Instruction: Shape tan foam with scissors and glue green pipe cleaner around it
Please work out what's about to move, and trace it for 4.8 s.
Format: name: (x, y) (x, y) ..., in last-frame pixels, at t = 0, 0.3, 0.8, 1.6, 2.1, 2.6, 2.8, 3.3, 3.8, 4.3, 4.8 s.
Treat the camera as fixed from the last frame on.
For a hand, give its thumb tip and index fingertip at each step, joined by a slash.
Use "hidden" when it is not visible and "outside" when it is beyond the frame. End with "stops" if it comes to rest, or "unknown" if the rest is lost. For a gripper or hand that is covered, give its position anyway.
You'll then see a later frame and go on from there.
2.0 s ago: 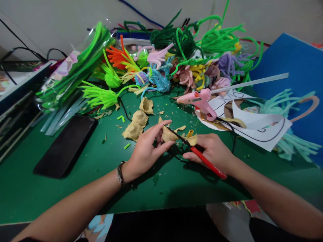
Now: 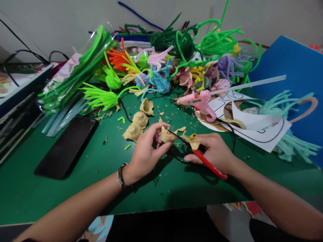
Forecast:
red and yellow scissors: (193, 147) (194, 139) (193, 139) (188, 146) (189, 147) (195, 135) (194, 134) (189, 143) (187, 142) (190, 141) (192, 140)
small tan foam cup: (168, 135) (169, 135) (167, 134) (166, 135) (168, 138) (164, 129) (164, 129) (161, 129) (162, 128) (167, 132) (168, 135)
thin tan foam scrap: (193, 142) (199, 136) (198, 139) (192, 143) (193, 144) (200, 130) (199, 130) (192, 138) (189, 138) (192, 138) (195, 137)
left hand: (168, 141)/(169, 128) (168, 140)/(170, 127) (166, 138)/(169, 127) (165, 140)/(168, 130) (168, 141)/(173, 130) (174, 139)/(176, 127) (173, 136)/(177, 127) (162, 123)/(170, 129) (161, 120)/(173, 134) (168, 130)/(175, 127) (168, 135)/(172, 138)
right hand: (182, 159)/(202, 156) (192, 165)/(196, 150) (190, 170)/(188, 153) (182, 176)/(193, 152) (181, 166)/(197, 156) (189, 153)/(197, 145) (187, 154)/(195, 146) (181, 163)/(193, 150) (176, 161)/(186, 146) (180, 165)/(184, 142) (180, 163)/(188, 141)

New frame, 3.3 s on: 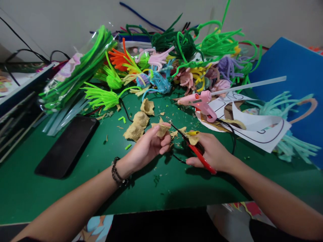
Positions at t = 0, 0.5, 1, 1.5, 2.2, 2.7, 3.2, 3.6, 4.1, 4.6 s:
red and yellow scissors: (190, 143) (188, 142) (191, 141) (192, 140) (192, 140) (204, 135) (193, 144) (191, 144) (194, 144) (194, 144)
small tan foam cup: (161, 129) (163, 128) (168, 132) (169, 135) (170, 137) (171, 135) (167, 138) stops
thin tan foam scrap: (193, 138) (190, 138) (193, 138) (195, 137) (196, 139) (212, 134) (195, 140) stops
left hand: (163, 123)/(171, 129) (162, 120)/(173, 134) (169, 130)/(176, 127) (169, 135)/(173, 138) (166, 135)/(179, 140) (168, 133)/(174, 140) (163, 132)/(167, 139) (164, 132)/(175, 142) (167, 134)/(178, 143) (166, 133)/(177, 145)
right hand: (182, 163)/(194, 150) (177, 161)/(187, 146) (181, 165)/(184, 143) (181, 163)/(189, 141) (183, 156)/(194, 142) (190, 143)/(204, 146) (189, 170)/(189, 147) (183, 169)/(191, 147) (182, 159)/(195, 144) (183, 156)/(201, 149)

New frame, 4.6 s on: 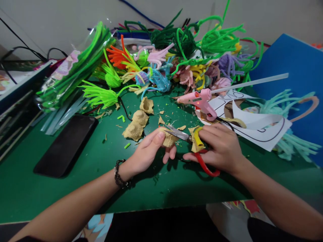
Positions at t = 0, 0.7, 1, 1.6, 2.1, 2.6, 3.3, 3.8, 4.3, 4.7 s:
red and yellow scissors: (194, 143) (195, 135) (192, 138) (193, 134) (188, 127) (198, 128) (199, 142) (211, 139) (225, 129) (228, 126)
small tan foam cup: (169, 138) (168, 139) (169, 144) (158, 137) (152, 123) (168, 133) (170, 132) (172, 130) hidden hidden
thin tan foam scrap: (195, 140) (200, 133) (196, 134) (195, 130) (191, 123) (199, 122) (201, 135) (179, 99) (171, 123) (171, 124)
left hand: (165, 132)/(177, 143) (166, 135)/(167, 139) (170, 148)/(174, 130) (154, 126)/(159, 128) (150, 114)/(152, 117) (172, 141)/(168, 127) (187, 126)/(195, 123) (158, 85)/(158, 79) (169, 128)/(176, 124) (166, 130)/(168, 130)
right hand: (182, 155)/(200, 148) (186, 156)/(196, 143) (182, 156)/(197, 145) (183, 160)/(189, 138) (181, 140)/(192, 125) (188, 151)/(190, 127) (198, 182)/(182, 137) (213, 172)/(192, 130) (232, 154)/(203, 132) (237, 146)/(204, 128)

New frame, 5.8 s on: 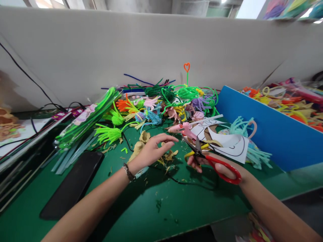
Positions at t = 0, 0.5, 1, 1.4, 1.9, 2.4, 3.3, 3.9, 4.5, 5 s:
red and yellow scissors: (199, 154) (195, 157) (192, 157) (191, 160) (196, 158) (189, 159) (191, 158) (188, 158) (193, 150) (189, 151)
ragged tan foam cup: (145, 137) (145, 137) (145, 137) (145, 137) (145, 137) (145, 137) (145, 137) (147, 137) (161, 131) (172, 137)
long lumpy tan foam piece: (136, 151) (136, 151) (136, 151) (136, 151) (136, 151) (136, 151) (138, 152) (125, 137) stops
left hand: (175, 143)/(179, 144) (179, 144)/(179, 147) (179, 144)/(177, 148) (179, 142)/(173, 149) (182, 146)/(179, 155) (178, 143)/(176, 154) (142, 154)/(133, 152) (145, 144)/(149, 134) (160, 138)/(157, 138) (164, 143)/(165, 144)
right hand: (216, 167)/(190, 164) (216, 167)/(186, 171) (213, 164)/(183, 176) (214, 165)/(182, 179) (222, 157)/(189, 184) (210, 156)/(182, 184) (213, 158)/(183, 183) (210, 161)/(180, 184) (192, 163)/(182, 155) (183, 165)/(180, 152)

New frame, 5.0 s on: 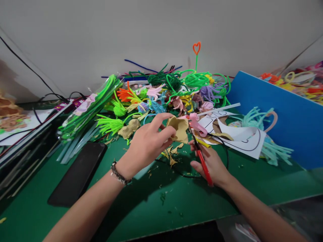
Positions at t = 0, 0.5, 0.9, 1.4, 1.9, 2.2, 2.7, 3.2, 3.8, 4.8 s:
ragged tan foam cup: (178, 129) (185, 139) (186, 139) (184, 139) (181, 140) (177, 139) (176, 138) (174, 136) (167, 138) (169, 143)
left hand: (169, 135)/(170, 136) (175, 140)/(175, 144) (178, 143)/(185, 140) (178, 143)/(182, 138) (192, 152)/(184, 120) (187, 144)/(178, 126) (184, 140)/(182, 131) (183, 136)/(187, 133) (180, 139)/(181, 148) (173, 141)/(187, 141)
right hand: (190, 160)/(186, 146) (184, 158)/(190, 149) (188, 153)/(199, 158) (191, 150)/(202, 160) (188, 150)/(198, 157) (186, 149)/(198, 153) (185, 144)/(196, 140) (185, 144)/(196, 138) (185, 154)/(197, 147) (186, 161)/(192, 143)

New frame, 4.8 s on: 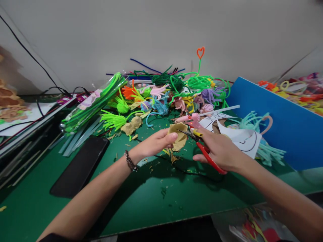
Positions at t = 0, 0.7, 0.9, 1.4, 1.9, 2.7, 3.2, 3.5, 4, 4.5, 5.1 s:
red and yellow scissors: (197, 139) (196, 135) (192, 133) (193, 132) (194, 135) (194, 137) (194, 141) (194, 137) (192, 133) (190, 135) (188, 134)
ragged tan foam cup: (178, 135) (178, 128) (176, 125) (176, 128) (176, 128) (173, 131) (173, 140) (173, 134) (172, 127) (170, 126) (172, 123)
left hand: (179, 135)/(190, 137) (181, 135)/(188, 132) (188, 132)/(183, 120) (183, 134)/(186, 121) (184, 137)/(190, 125) (177, 139)/(178, 145) (174, 149)/(175, 148) (178, 140)/(171, 147) (182, 133)/(187, 131) (181, 134)/(173, 143) (180, 128)/(181, 130)
right hand: (187, 157)/(193, 141) (187, 142)/(198, 141) (183, 138)/(193, 138) (183, 138)/(192, 133) (185, 142)/(194, 136) (186, 148)/(196, 140) (188, 155)/(197, 145) (188, 146)/(198, 146) (182, 141)/(189, 133) (180, 142)/(187, 137) (181, 139)/(189, 139)

